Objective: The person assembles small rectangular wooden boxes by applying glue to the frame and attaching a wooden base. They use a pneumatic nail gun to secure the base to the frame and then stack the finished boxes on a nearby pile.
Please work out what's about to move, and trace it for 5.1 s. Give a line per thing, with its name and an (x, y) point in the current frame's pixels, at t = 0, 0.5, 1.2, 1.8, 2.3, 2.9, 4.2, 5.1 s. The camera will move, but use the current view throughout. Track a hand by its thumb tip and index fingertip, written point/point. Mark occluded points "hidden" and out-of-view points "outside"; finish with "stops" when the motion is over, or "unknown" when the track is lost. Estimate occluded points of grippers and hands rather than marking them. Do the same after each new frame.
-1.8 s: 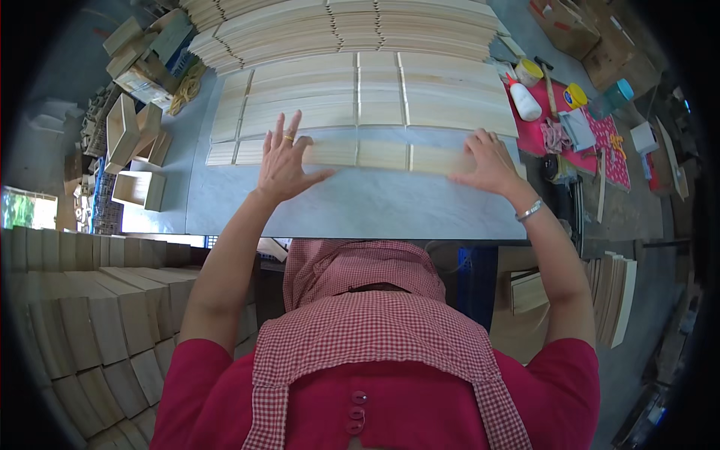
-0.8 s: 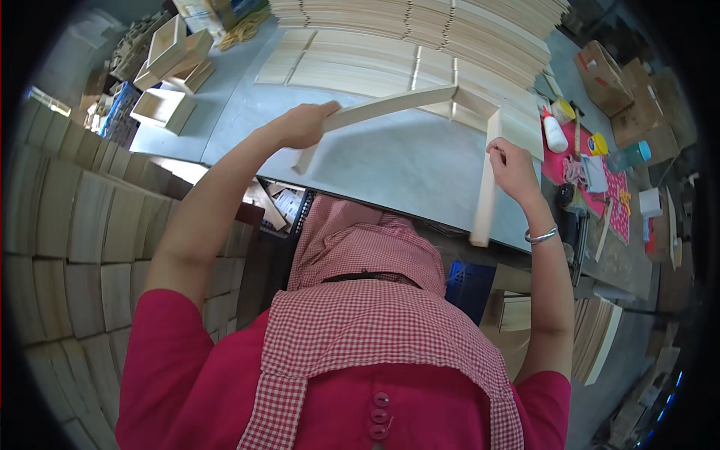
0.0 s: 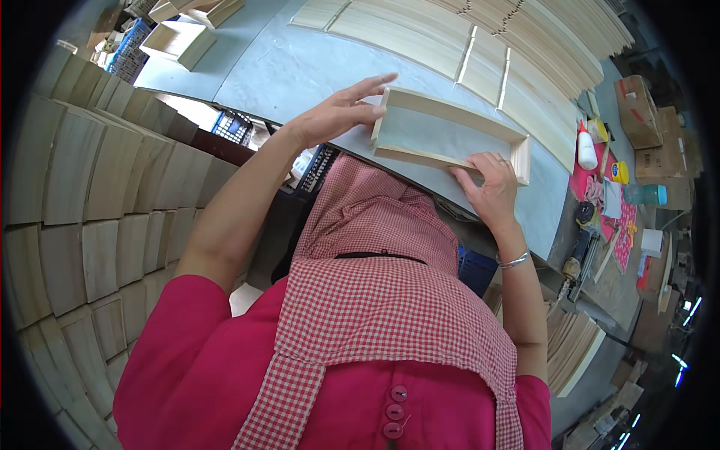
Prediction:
grooved wooden strip folding into a box frame: (450, 136) (452, 136) (450, 137) (457, 139) (458, 145) (456, 145) (475, 112) (504, 109)
yellow pneumatic nail gun: (584, 234) (584, 234) (584, 234) (584, 234) (584, 234) (584, 234) (597, 226) (515, 221)
left hand: (386, 112)/(392, 77) (383, 163)/(404, 99) (378, 157)/(407, 114) (368, 151)/(403, 111) (371, 160)/(395, 110) (364, 160)/(386, 109) (415, 148)/(414, 87) (439, 146)/(442, 81)
right hand: (454, 172)/(469, 164) (454, 173)/(468, 166) (392, 158)/(419, 154) (373, 164)/(380, 142) (520, 195)/(529, 170) (528, 167)/(526, 143) (584, 242)/(597, 241) (463, 246)/(484, 220)

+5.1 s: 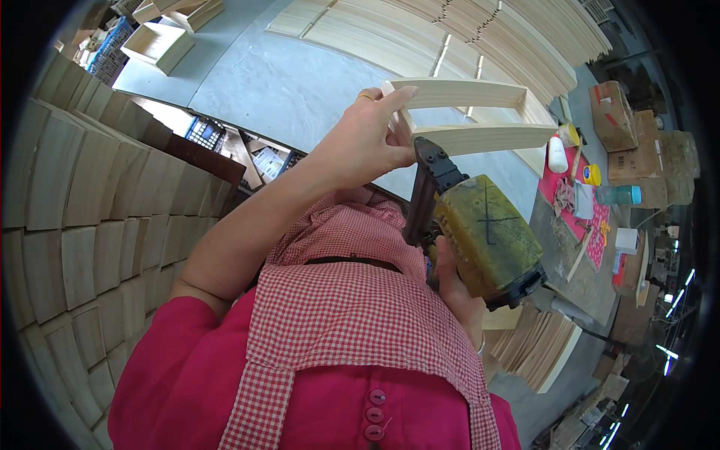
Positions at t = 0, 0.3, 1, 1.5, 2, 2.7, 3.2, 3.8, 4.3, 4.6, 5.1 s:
grooved wooden strip folding into a box frame: (470, 117) (468, 119) (465, 108) (461, 104) (461, 107) (456, 119) (415, 141) (418, 153) (414, 142) (409, 152) (413, 146)
yellow pneumatic nail gun: (478, 225) (475, 222) (482, 227) (467, 221) (467, 221) (497, 221) (556, 238) stops
left hand: (405, 154)/(410, 90) (406, 155)/(410, 93) (408, 143)/(394, 90) (415, 131)/(390, 91) (417, 135)/(394, 94) (400, 133)/(390, 101) (343, 132)/(348, 92) (354, 88)/(354, 95) (312, 113)/(312, 109) (317, 134)/(312, 128) (331, 126)/(331, 125)
right hand: (429, 250)/(449, 225) (426, 251)/(445, 226) (437, 250)/(452, 232) (423, 254)/(433, 241) (424, 254)/(435, 241) (465, 240)/(490, 230) (547, 254)/(564, 246) (501, 179)/(488, 190) (483, 192)/(483, 194) (504, 185)/(514, 180) (552, 151)/(566, 161)

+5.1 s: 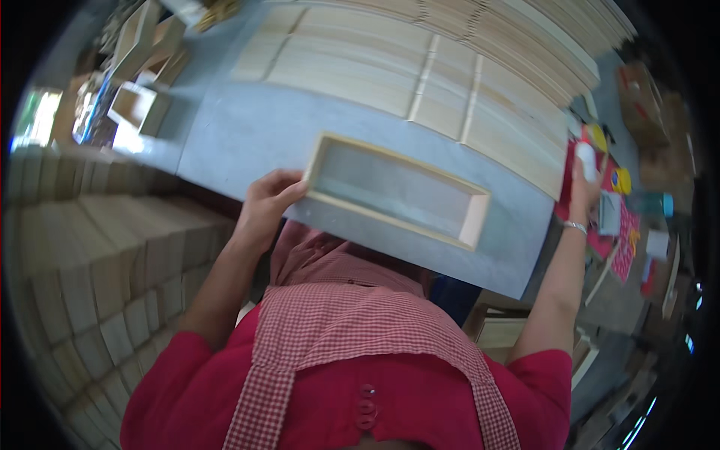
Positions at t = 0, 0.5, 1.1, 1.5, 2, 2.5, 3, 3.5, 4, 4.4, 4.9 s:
white glue bottle with red nozzle: (586, 160) (482, 186) (373, 202) (380, 171) (404, 170) (460, 197) (509, 232) (526, 257) (500, 289) (370, 221) (417, 248)
left hand: (303, 184)/(307, 178) (321, 198)/(310, 168) (323, 200)/(314, 171) (321, 200)/(314, 170) (319, 200)/(314, 171) (319, 198)/(311, 170) (314, 196)/(309, 170) (310, 194)/(306, 169) (314, 194)/(308, 169) stops
right hand: (575, 157)/(592, 166) (492, 201)/(514, 176) (369, 222)/(396, 179) (373, 186)/(406, 149) (396, 180)/(437, 150) (455, 202)/(497, 185) (502, 235)/(540, 227) (521, 257)/(554, 253) (499, 293)/(533, 284) (363, 229)/(404, 201) (413, 254)/(454, 232)

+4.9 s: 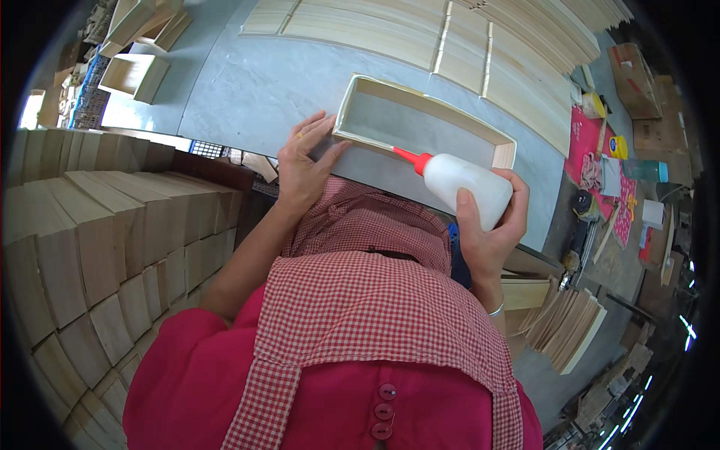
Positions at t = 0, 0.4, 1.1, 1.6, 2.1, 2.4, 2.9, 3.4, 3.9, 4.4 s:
white glue bottle with red nozzle: (464, 187) (511, 221) (549, 237) (581, 126) (586, 136) stops
thin rectangular wooden base board: (524, 294) (524, 294) (524, 294) (524, 294) (524, 294) (521, 291) (593, 350) (460, 134) (425, 118) (429, 130)
left hand: (345, 145)/(338, 116) (340, 143)/(334, 118) (328, 145)/(324, 123) (304, 141)/(298, 122) (290, 131)/(288, 117) (284, 127)/(280, 108) (306, 124)/(287, 84) (331, 101)/(343, 80) (329, 90)/(338, 63) (334, 145)/(329, 122)
right hand: (459, 193)/(496, 171) (508, 225)/(540, 211) (551, 238)/(571, 239) (575, 131)/(584, 138) (544, 306)/(541, 313) (501, 276)/(498, 298) (560, 351)/(563, 350) (502, 191)/(502, 163) (496, 187)/(516, 127) (499, 193)/(514, 133)

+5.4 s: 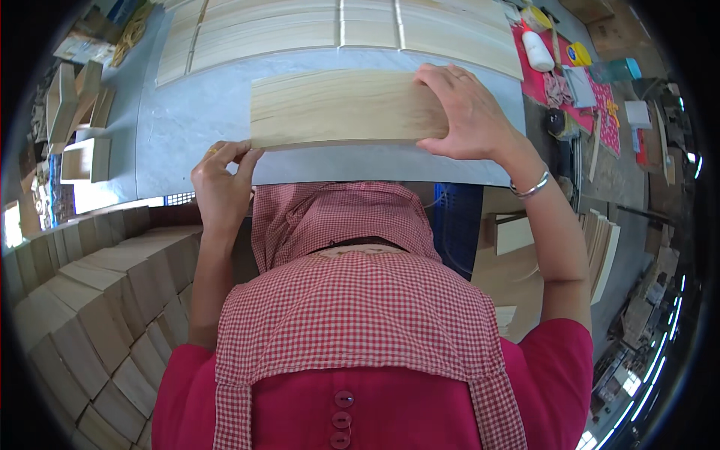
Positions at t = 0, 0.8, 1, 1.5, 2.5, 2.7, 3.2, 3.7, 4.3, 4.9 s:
yellow pneumatic nail gun: (561, 141) (561, 141) (561, 141) (561, 141) (561, 141) (561, 141) (561, 141) (563, 136) (526, 181) (517, 179)
thin rectangular wooden base board: (349, 108) (360, 108) (362, 106) (382, 102) (385, 103) (383, 103) (382, 105) (361, 108) (353, 112) (351, 114)
left hand: (256, 151)/(249, 145) (247, 151)/(240, 144) (246, 152)/(238, 145) (395, 148)/(392, 109) (406, 144)/(406, 112) (405, 144)/(405, 113) (411, 144)/(407, 114) (424, 140)/(410, 110) (434, 138)/(429, 96) (433, 139)/(429, 98)
right hand: (426, 135)/(417, 79) (448, 146)/(456, 147) (447, 148)/(457, 152) (447, 101)/(455, 93) (447, 154)/(452, 144) (443, 154)/(450, 155) (447, 154)/(455, 160) (554, 157)/(572, 143) (509, 204)/(517, 204) (495, 196)/(503, 199)

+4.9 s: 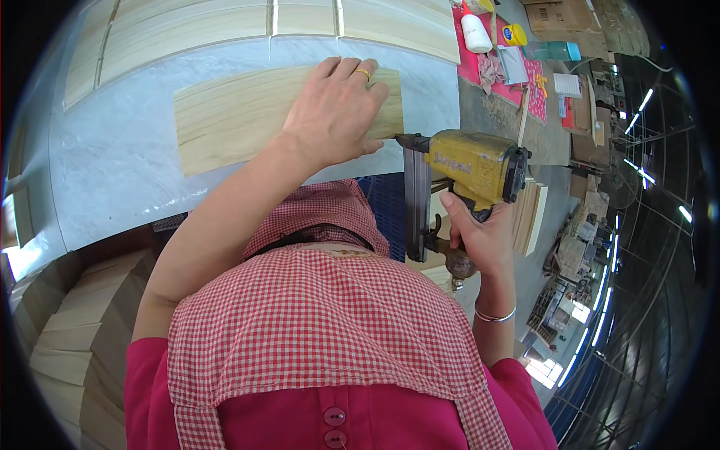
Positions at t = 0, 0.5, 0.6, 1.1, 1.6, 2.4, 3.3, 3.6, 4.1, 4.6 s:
grooved wooden strip folding into a box frame: hidden hidden hidden hidden hidden (283, 121) (349, 104) (348, 105) (329, 104) (322, 102)
yellow pneumatic nail gun: (465, 174) (470, 150) (471, 145) (467, 145) (476, 107) (470, 94) (463, 151) (465, 147) (431, 159) (402, 168)
thin rectangular wooden base board: (288, 116) (287, 118) (288, 118) (287, 121) (288, 123) (283, 119) (348, 100) (348, 100) (343, 97) (338, 95)
left hand: (373, 133)/(371, 91) (375, 137)/(373, 95) (376, 136)/(373, 95) (375, 138)/(373, 96) (376, 142)/(372, 92) (337, 154)/(340, 89) (302, 135)/(306, 64) (305, 131)/(306, 63) (280, 155)/(280, 68) (283, 154)/(274, 62)
right hand: (444, 193)/(449, 192) (449, 168)/(456, 166) (449, 164)/(456, 162) (442, 161)/(446, 170) (456, 125)/(464, 136) (454, 117)/(467, 123) (447, 173)/(453, 172) (450, 178)/(456, 162) (409, 199)/(418, 181) (369, 218)/(381, 193)

